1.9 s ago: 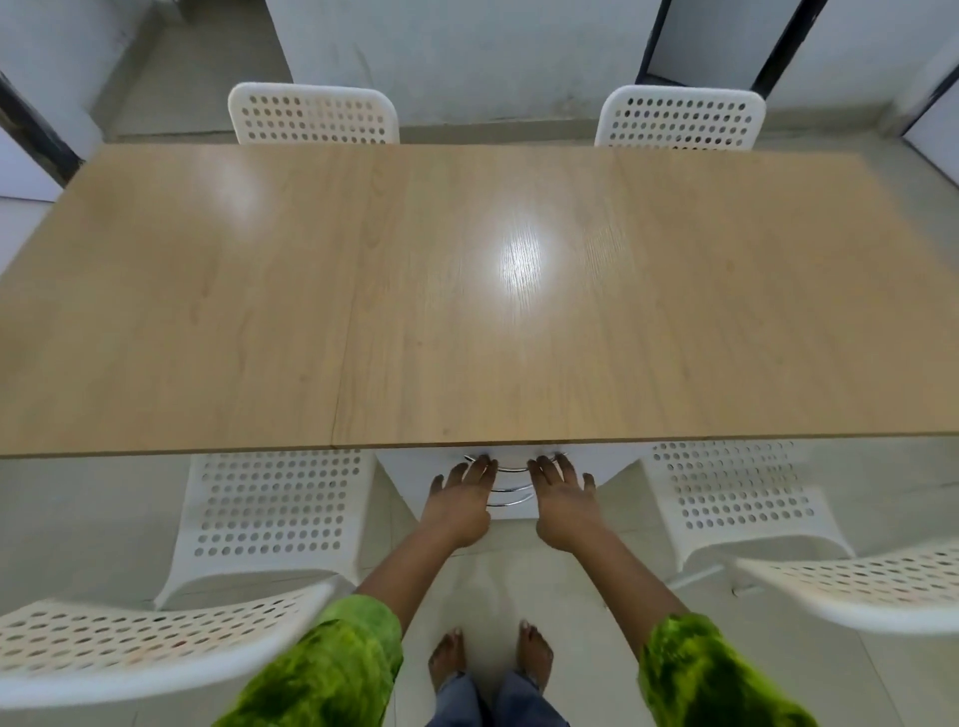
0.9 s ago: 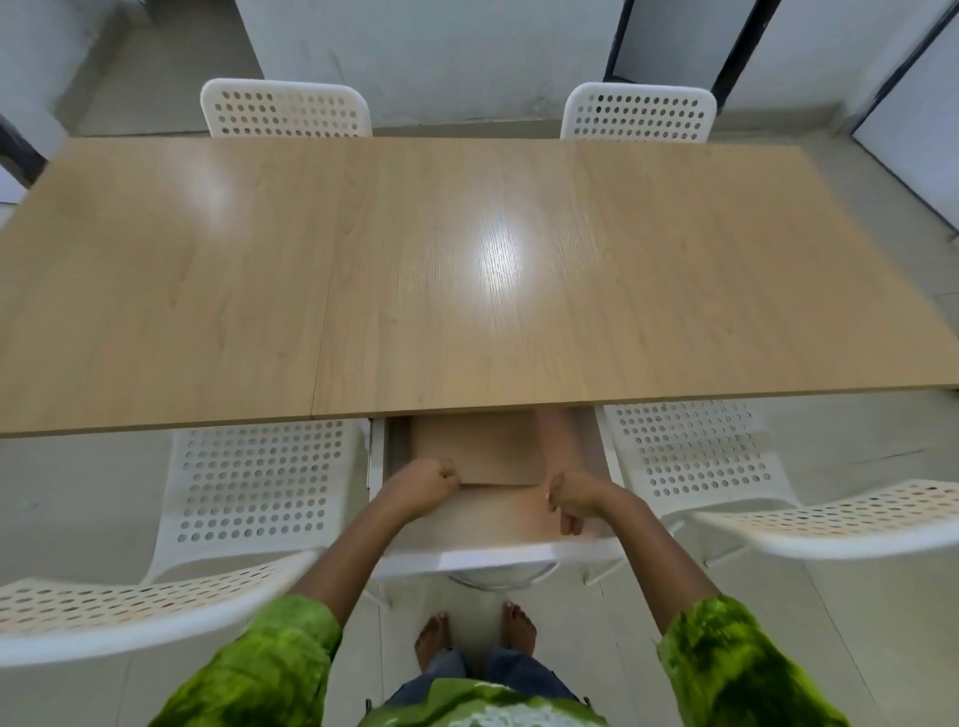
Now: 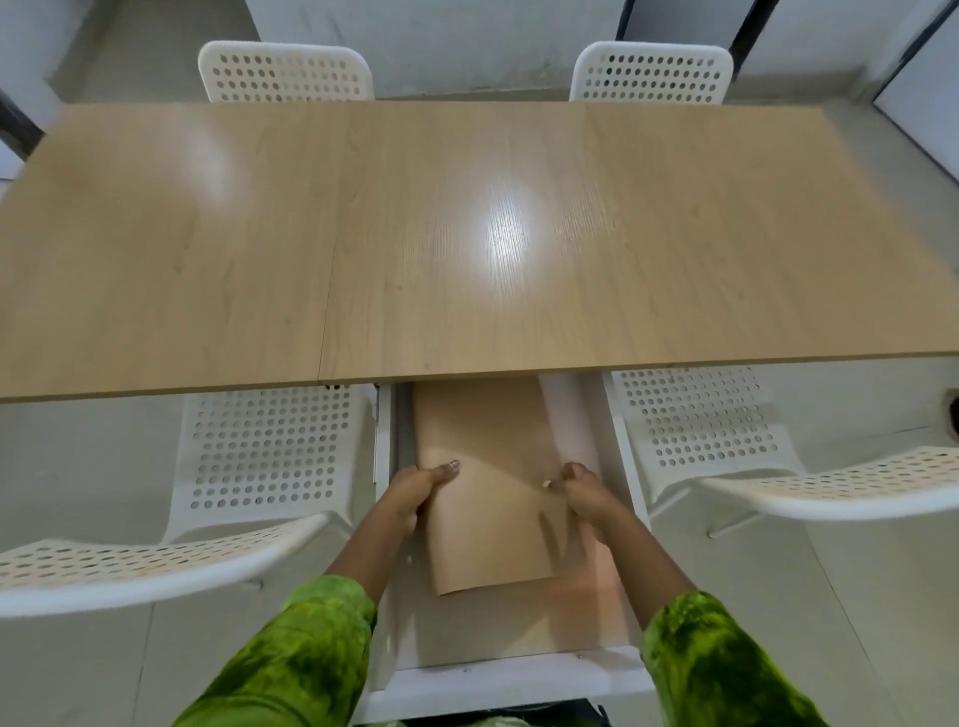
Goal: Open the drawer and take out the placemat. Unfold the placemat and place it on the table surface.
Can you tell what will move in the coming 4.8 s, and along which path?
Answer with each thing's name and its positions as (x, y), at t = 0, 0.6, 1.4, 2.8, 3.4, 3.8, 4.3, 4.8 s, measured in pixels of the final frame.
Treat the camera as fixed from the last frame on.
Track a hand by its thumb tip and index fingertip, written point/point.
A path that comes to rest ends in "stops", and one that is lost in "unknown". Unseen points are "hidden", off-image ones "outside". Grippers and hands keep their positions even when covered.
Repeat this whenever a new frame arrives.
tan placemat: (489, 483) (558, 531) (562, 430) (473, 246) (475, 242) (476, 237) (476, 240) (572, 274)
left hand: (465, 460)/(440, 475) (539, 469)/(494, 449) (568, 369)/(576, 373) (411, 338)/(415, 316) (405, 324)/(400, 306) (440, 295)/(437, 293) (410, 291)/(412, 278) (454, 305)/(462, 284)
right hand: (542, 482)/(556, 471) (584, 492)/(576, 480) (559, 439)/(539, 418) (534, 188)/(513, 170) (496, 306)/(486, 288) (509, 291)/(493, 284) (578, 212)/(579, 200) (727, 240)/(727, 238)

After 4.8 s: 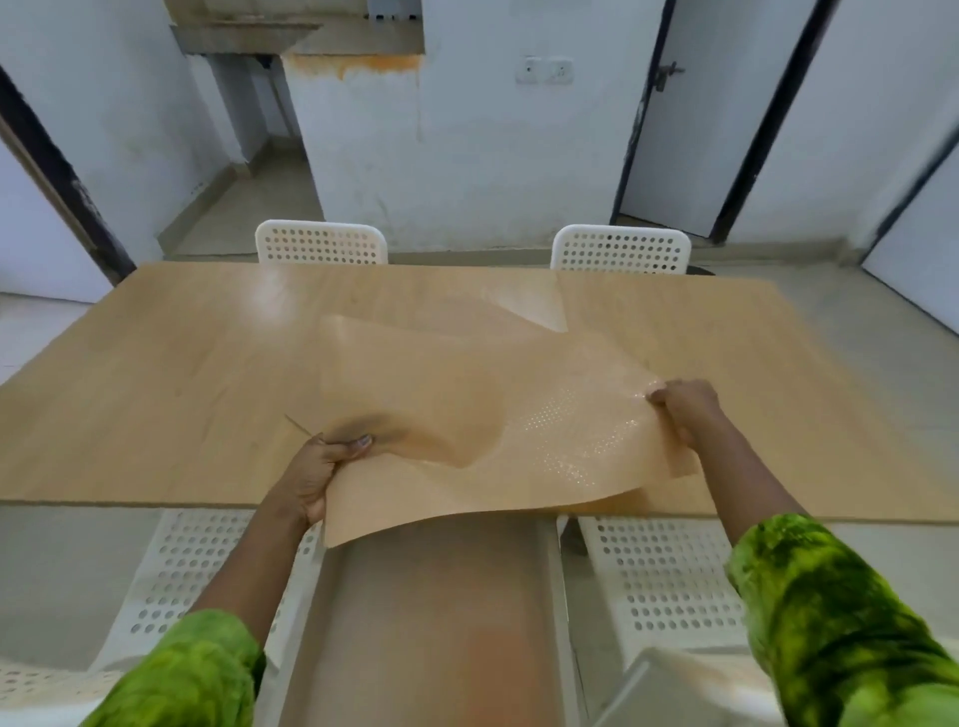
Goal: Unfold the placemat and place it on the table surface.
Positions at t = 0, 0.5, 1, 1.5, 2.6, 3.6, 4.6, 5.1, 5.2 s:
tan placemat: (502, 420) (766, 474) (925, 418) (852, 426) (801, 419) (636, 430) stops
left hand: (377, 445)/(385, 427) (554, 446)/(561, 411) (682, 420)/(675, 378) (653, 429)/(628, 390) (634, 440)/(613, 421) (652, 378)/(627, 355) (683, 434)/(656, 405) (671, 447)/(654, 441) (650, 470)/(637, 467)
right hand: (648, 397)/(652, 394) (884, 446)/(902, 443) outside (926, 439)/(917, 420) (906, 450)/(894, 435) (806, 383)/(810, 366) (853, 454)/(855, 427) (787, 458)/(759, 446) (759, 472)/(739, 470)

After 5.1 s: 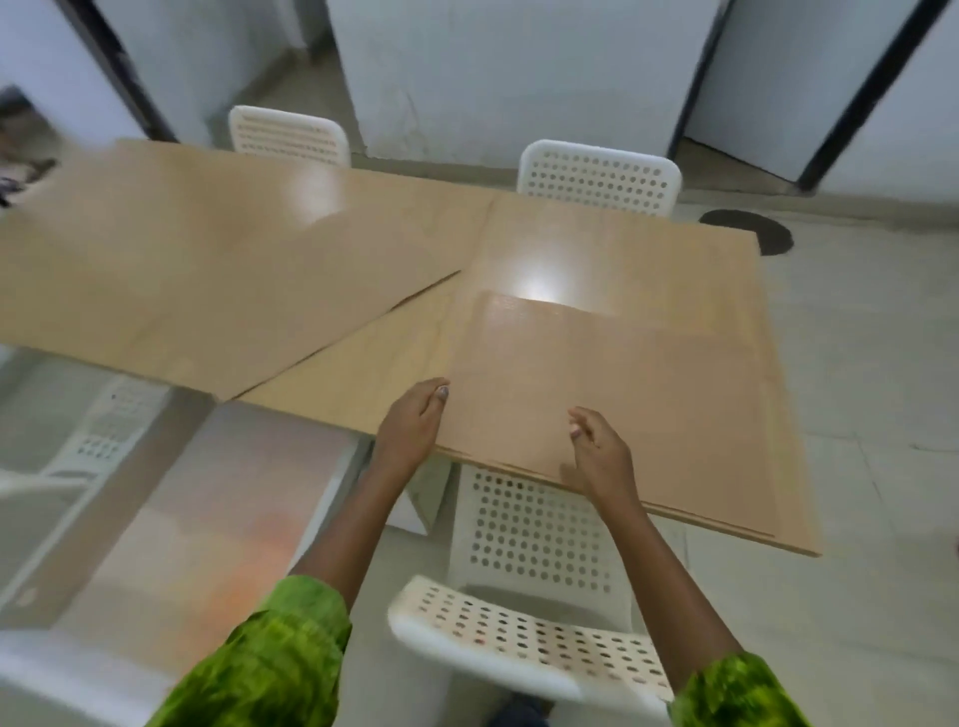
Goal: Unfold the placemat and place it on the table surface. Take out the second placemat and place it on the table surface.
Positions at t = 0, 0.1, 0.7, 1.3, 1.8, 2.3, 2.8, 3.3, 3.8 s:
tan placemat: (292, 300) (292, 300) (292, 300) (292, 300) (292, 300) (302, 292) (323, 300) (314, 296) (312, 287)
left hand: (441, 388)/(446, 381) (389, 403)/(400, 400) outside outside/(5, 407) (32, 342)/(65, 344) (106, 322)/(128, 321) (177, 321)/(208, 297) (172, 354)/(211, 325) (177, 325)/(198, 330)
right hand: (574, 427)/(564, 410) (521, 433)/(504, 426) (146, 559)/(122, 558) (125, 432)/(93, 428) (122, 379)/(100, 369) (177, 364)/(204, 351) (218, 388)/(228, 342) (250, 392)/(257, 377) (210, 366)/(232, 355)

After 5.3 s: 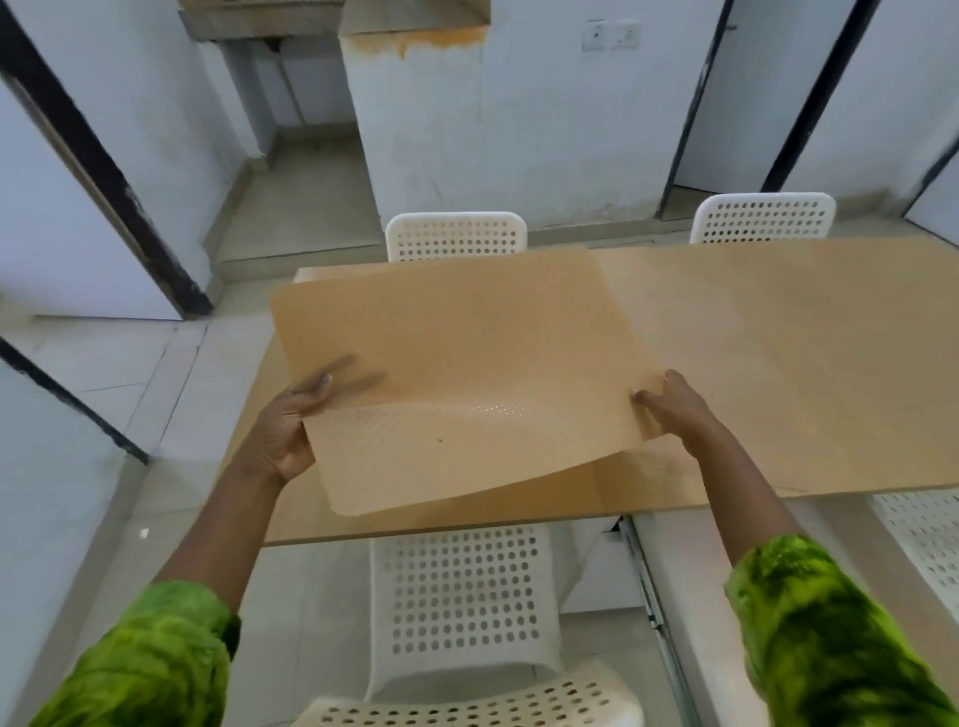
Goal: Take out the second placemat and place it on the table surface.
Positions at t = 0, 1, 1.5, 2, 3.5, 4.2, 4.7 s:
tan placemat: (465, 382) (405, 434) (395, 441) (396, 437) (405, 433) stops
left hand: (336, 375)/(364, 361) (245, 484)/(241, 465) (245, 494)/(246, 477) (295, 456)/(290, 425) (383, 453)/(380, 422) (382, 437)/(377, 417) (614, 443)/(617, 422)
right hand: (633, 389)/(658, 379) (556, 459)/(560, 457) (565, 468)/(572, 455) (521, 442)/(527, 427) (431, 445)/(453, 413) (522, 447)/(529, 422) (711, 470)/(697, 450)

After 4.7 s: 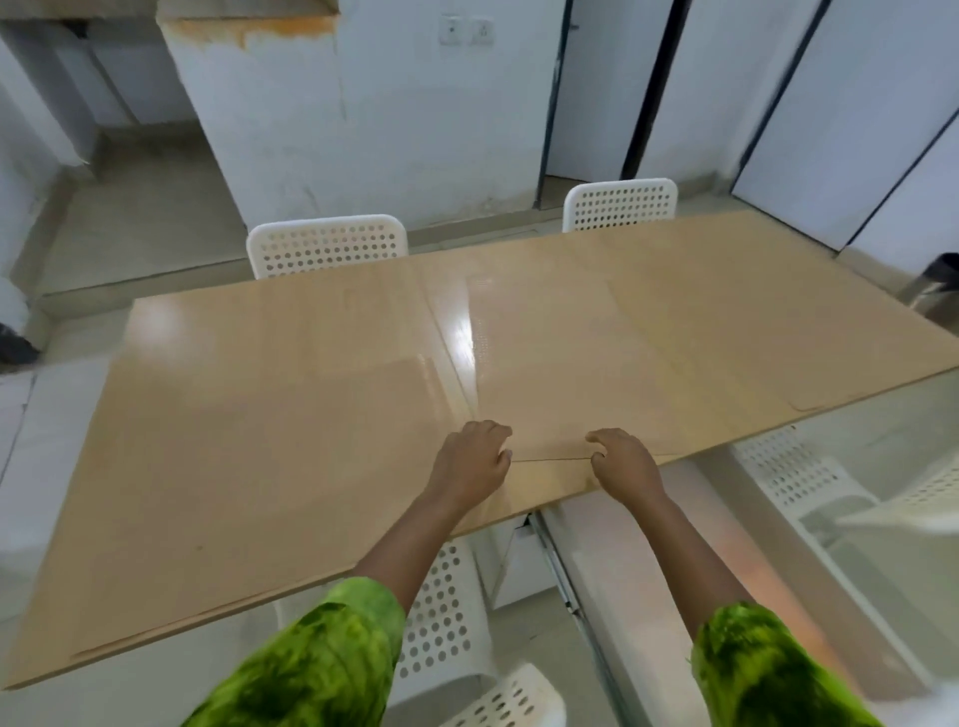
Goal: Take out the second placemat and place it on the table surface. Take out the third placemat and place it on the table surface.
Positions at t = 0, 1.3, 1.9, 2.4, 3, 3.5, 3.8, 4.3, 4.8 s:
tan placemat: (562, 364) (565, 359) (560, 331) (507, 381) (231, 485) outside outside outside (18, 308)
left hand: (508, 446)/(509, 424) (567, 446)/(566, 421) (596, 376)/(550, 390) (471, 410)/(470, 386) outside outside outside outside outside
right hand: (600, 453)/(587, 435) (628, 480)/(631, 472) (625, 409)/(616, 398) (584, 373)/(575, 381) (436, 419)/(448, 424) (153, 496)/(133, 499) (99, 453)/(76, 452) (62, 369)/(48, 363) (116, 326)/(100, 320)

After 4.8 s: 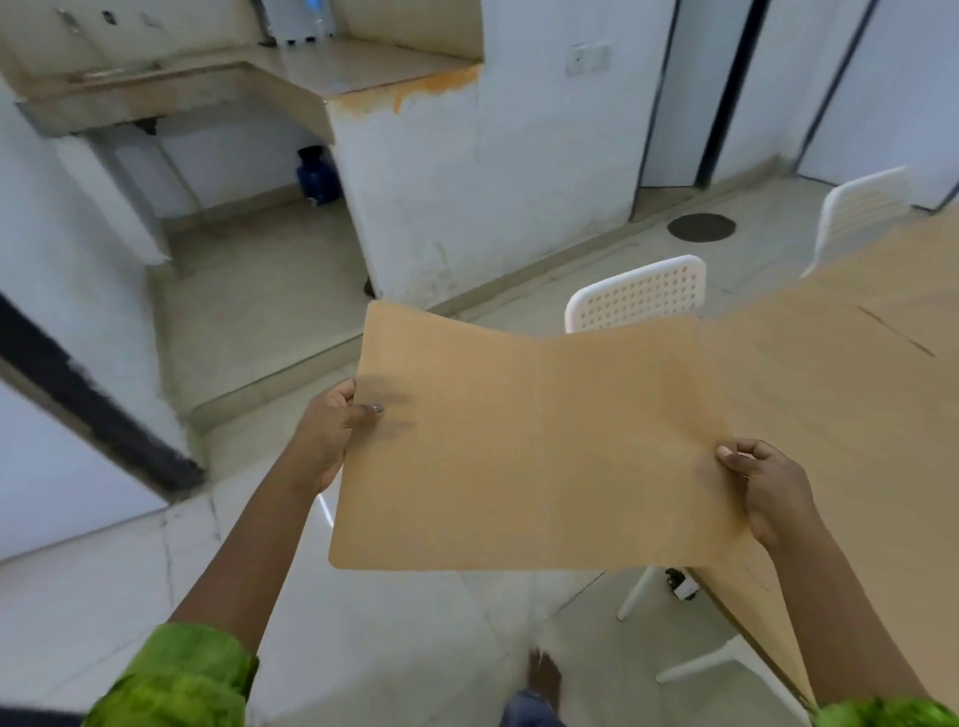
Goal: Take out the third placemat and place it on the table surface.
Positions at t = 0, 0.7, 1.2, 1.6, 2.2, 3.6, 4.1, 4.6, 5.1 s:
tan placemat: (539, 447) (616, 298) (649, 291) (700, 316) (709, 360) (736, 369) stops
left hand: (383, 412)/(392, 391) (526, 247)/(535, 236) (607, 233)/(628, 219) (697, 247)/(728, 237) (764, 315)/(787, 318) (788, 332)/(813, 334) (789, 332)/(815, 336) (809, 386)/(865, 433) (841, 376)/(905, 402)
right hand: (716, 449)/(722, 447) (749, 361)/(756, 351) (722, 405)/(722, 396) (722, 450)/(723, 441) (614, 429)/(623, 454) (629, 435)/(632, 463) (624, 430)/(628, 460) (796, 408)/(825, 450) (742, 467)/(752, 512)

